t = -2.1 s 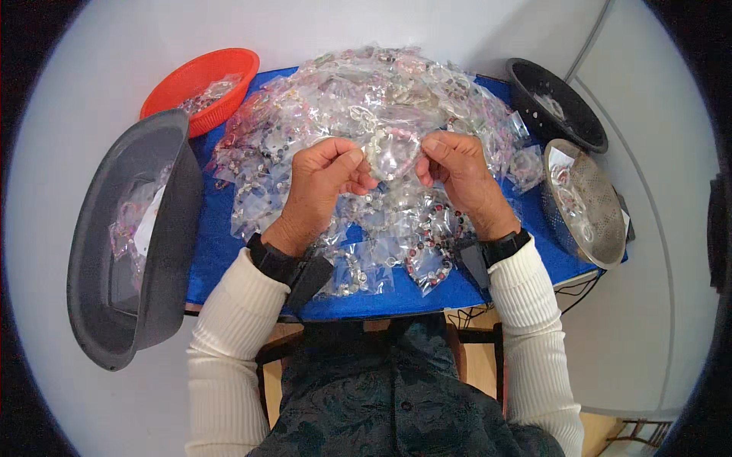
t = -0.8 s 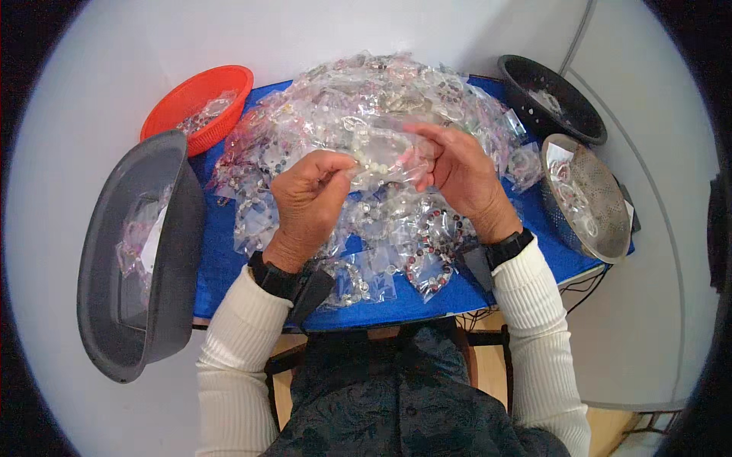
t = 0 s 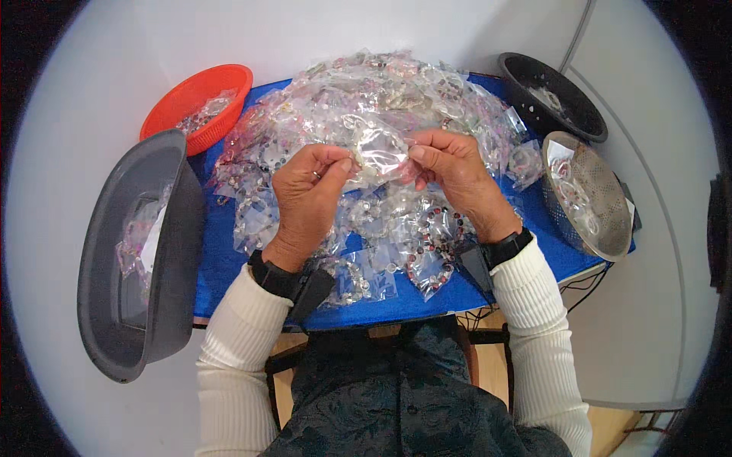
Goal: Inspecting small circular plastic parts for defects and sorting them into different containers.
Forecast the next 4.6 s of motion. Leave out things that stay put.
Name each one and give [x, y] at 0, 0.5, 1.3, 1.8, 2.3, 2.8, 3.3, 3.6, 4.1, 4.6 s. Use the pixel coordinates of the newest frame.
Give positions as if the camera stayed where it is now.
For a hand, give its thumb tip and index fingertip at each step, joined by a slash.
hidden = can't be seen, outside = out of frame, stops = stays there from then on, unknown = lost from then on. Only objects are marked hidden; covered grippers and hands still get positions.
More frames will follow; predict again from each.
bagged pink and white bead bracelet: [380, 157] [384, 155] [544, 98] stops
bagged silver bangle with charms: hidden [355, 130] [355, 130] [355, 130] [355, 130] [336, 166] [343, 136] [383, 174] [388, 176] [381, 175]
left hand: [345, 163]/[348, 157] [334, 162]/[337, 155] [328, 156]/[335, 150] [251, 134]/[260, 131] [299, 183]/[296, 157] [333, 178]/[336, 143] [311, 129]/[326, 123] [354, 155]/[372, 153] [376, 176]/[381, 168] [376, 180]/[376, 176]
right hand: [416, 147]/[404, 148] [429, 150]/[424, 163] [429, 145]/[415, 145] [427, 155]/[419, 150] [425, 164]/[418, 152] [422, 163]/[416, 153] [420, 161]/[415, 154] [409, 159]/[399, 165] [407, 161]/[405, 173] [402, 165]/[402, 180]

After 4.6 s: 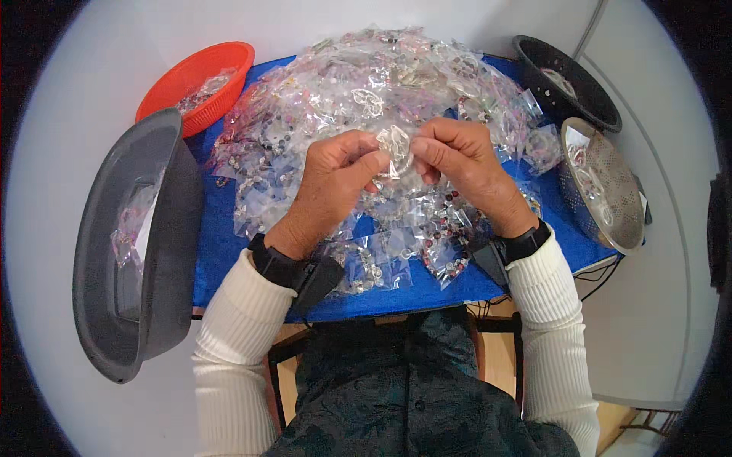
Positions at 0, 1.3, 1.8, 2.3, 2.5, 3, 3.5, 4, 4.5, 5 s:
bagged silver bangle with charms: [393, 153] [392, 152] [397, 162] [364, 153] [380, 158] [393, 147] [390, 135] [390, 128] [387, 132] [386, 134]
left hand: [388, 159]/[387, 155] [370, 140]/[376, 140] [382, 156]/[385, 158] [355, 143]/[360, 140] [365, 145]/[371, 142] [364, 140]/[372, 143] [353, 130]/[362, 132] stops
right hand: [417, 143]/[416, 159] [423, 143]/[422, 151] [423, 144]/[424, 152] [424, 137]/[414, 140] [410, 157]/[405, 165] [422, 139]/[417, 153] [415, 148]/[412, 158] [423, 140]/[418, 147] [424, 142]/[420, 149] [431, 132]/[415, 121]

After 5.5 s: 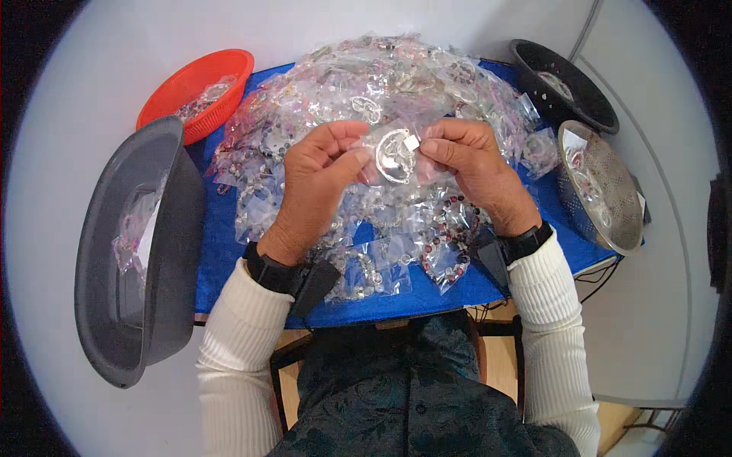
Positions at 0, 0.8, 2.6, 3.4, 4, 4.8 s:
bagged silver bangle with charms: [396, 155] [382, 161] [397, 166] [390, 136] [390, 128] [383, 130]

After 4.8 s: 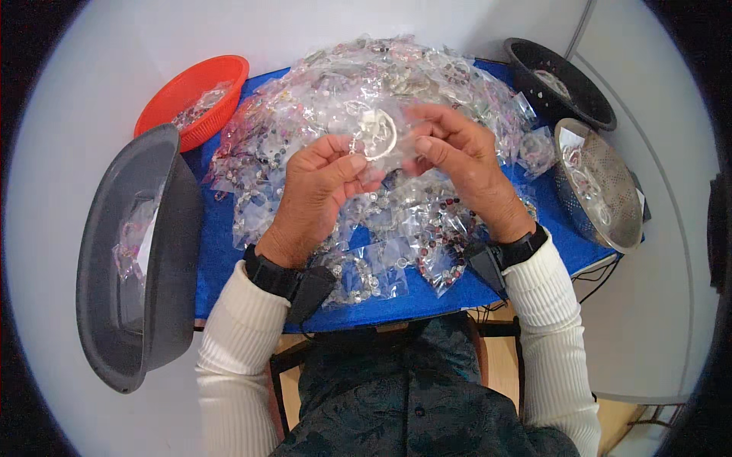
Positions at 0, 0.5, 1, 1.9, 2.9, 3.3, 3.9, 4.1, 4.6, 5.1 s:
bagged silver bangle with charms: [375, 135] [385, 155] [382, 159] [392, 145] [358, 139] [549, 127] [589, 190] stops
left hand: [355, 157]/[363, 142] [353, 153]/[361, 145] [365, 160]/[371, 156] [360, 156]/[366, 158] [353, 151]/[355, 164] [558, 126]/[549, 130] [369, 100]/[379, 100] [309, 135]/[320, 128] [317, 161]/[321, 152] [315, 169]/[315, 146]
right hand: [422, 141]/[411, 142] [423, 145]/[416, 158] [417, 149]/[412, 163] [424, 138]/[423, 157] [402, 151]/[402, 160] [420, 109]/[419, 97] [402, 155]/[400, 158] [412, 154]/[408, 156] [388, 179]/[372, 143] [411, 167]/[393, 144]

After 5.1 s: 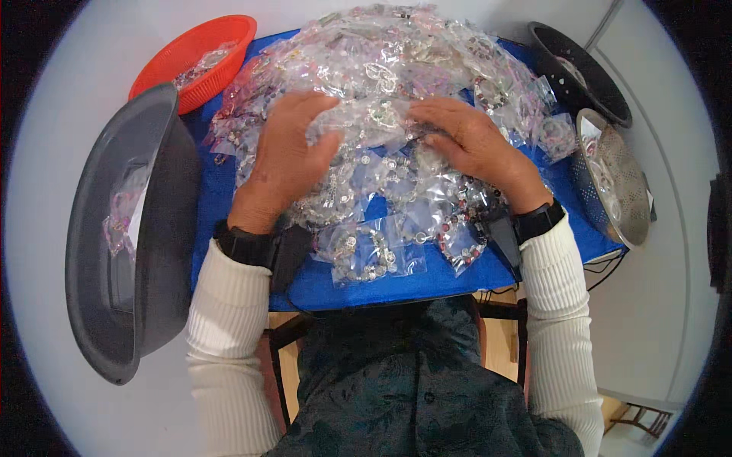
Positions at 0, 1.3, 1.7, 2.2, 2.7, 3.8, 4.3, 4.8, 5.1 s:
bagged silver link bracelet: [377, 121] [399, 142] [399, 129] [391, 118] [391, 123] [396, 125] [403, 109] [398, 113] [403, 119]
left hand: [331, 133]/[332, 108] [374, 142]/[378, 136] [372, 154]/[377, 140] [372, 148]/[380, 143] [371, 150]/[380, 147] [366, 136]/[370, 130] [372, 140]/[380, 130] [376, 142]/[378, 148] [374, 146]/[377, 154]
right hand: [433, 138]/[415, 112] [434, 130]/[423, 122] [447, 112]/[432, 115] [447, 111]/[428, 109] [442, 119]/[423, 119] [427, 137]/[419, 135] [436, 114]/[428, 116] [424, 125]/[417, 130] [433, 119]/[421, 121]

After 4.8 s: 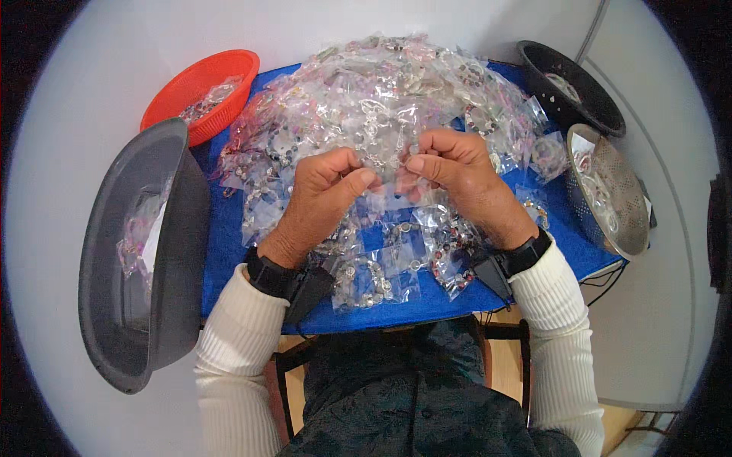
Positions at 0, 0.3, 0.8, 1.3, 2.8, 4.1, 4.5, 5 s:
bagged silver link bracelet: [388, 149] [393, 155] [392, 151] [394, 151] [399, 141] [388, 162] [385, 166] [384, 168]
left hand: [370, 176]/[373, 182] [369, 180]/[372, 187] [366, 173]/[368, 179] [365, 173]/[367, 179] [364, 168]/[373, 177] [355, 165]/[362, 157] [355, 167]/[360, 164] [349, 170]/[357, 167]
right hand: [413, 159]/[408, 163] [421, 152]/[411, 154] [431, 143]/[418, 142] [437, 139]/[426, 143] [441, 130]/[431, 139] [426, 151]/[417, 158] [422, 156]/[416, 164] [420, 162]/[414, 169]

